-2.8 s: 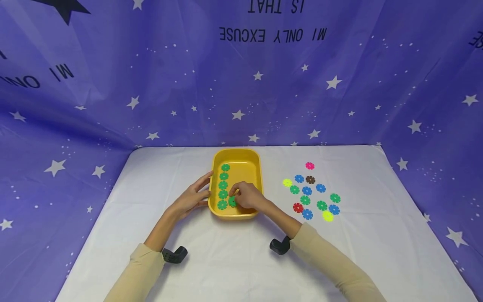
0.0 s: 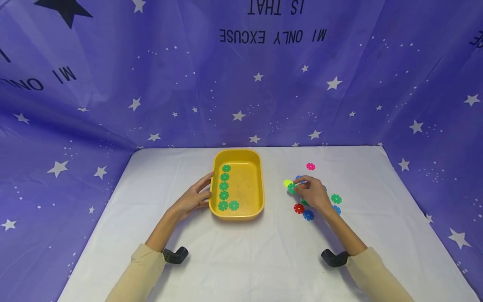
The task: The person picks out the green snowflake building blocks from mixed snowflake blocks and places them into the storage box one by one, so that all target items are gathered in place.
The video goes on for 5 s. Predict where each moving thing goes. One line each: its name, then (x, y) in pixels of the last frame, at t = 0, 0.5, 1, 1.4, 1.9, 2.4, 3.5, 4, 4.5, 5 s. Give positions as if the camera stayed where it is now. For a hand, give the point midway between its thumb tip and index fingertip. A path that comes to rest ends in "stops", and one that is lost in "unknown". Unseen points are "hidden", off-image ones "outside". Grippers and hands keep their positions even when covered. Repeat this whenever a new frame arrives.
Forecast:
green snowflake block: (291, 189) (255, 187) (232, 186) (232, 191) stops
right hand: (294, 187) (255, 185) (233, 185) (234, 190) (235, 191) (233, 188) (307, 196) (306, 201) (306, 202) (304, 195)

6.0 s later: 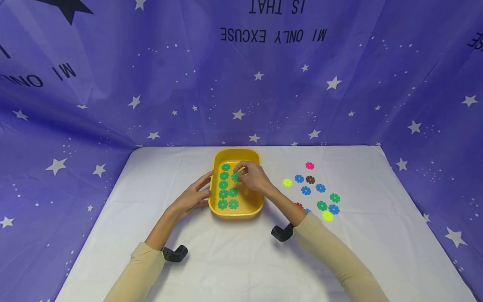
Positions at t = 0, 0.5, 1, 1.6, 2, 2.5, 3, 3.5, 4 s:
right hand: (235, 176) (235, 179) (233, 179) (239, 167) (263, 168) (306, 181) (331, 202) (336, 202) (337, 200)

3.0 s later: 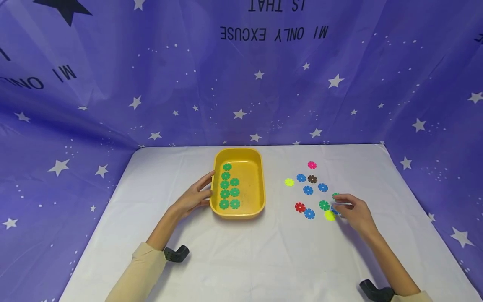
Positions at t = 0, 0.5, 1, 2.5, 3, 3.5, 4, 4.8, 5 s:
green snowflake block: (337, 196) (337, 197) (337, 197) (267, 173) (245, 166) (234, 168) (235, 171) stops
right hand: (334, 202) (339, 201) (340, 200) (268, 171) (245, 165) (235, 166) (235, 170) stops

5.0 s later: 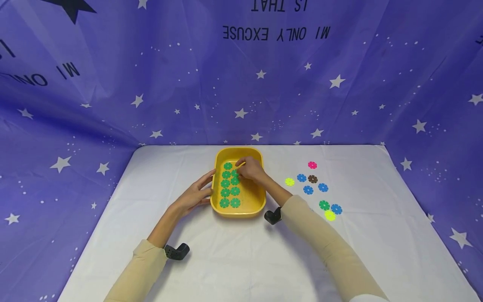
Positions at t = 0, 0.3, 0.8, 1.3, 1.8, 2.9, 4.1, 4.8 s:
green snowflake block: (325, 205) (325, 205) (325, 205) (325, 205) (325, 205) (324, 205) (287, 179) (249, 161)
right hand: (236, 170) (242, 169) (269, 178) (299, 195) (320, 202) (326, 207) (286, 178) (247, 158)

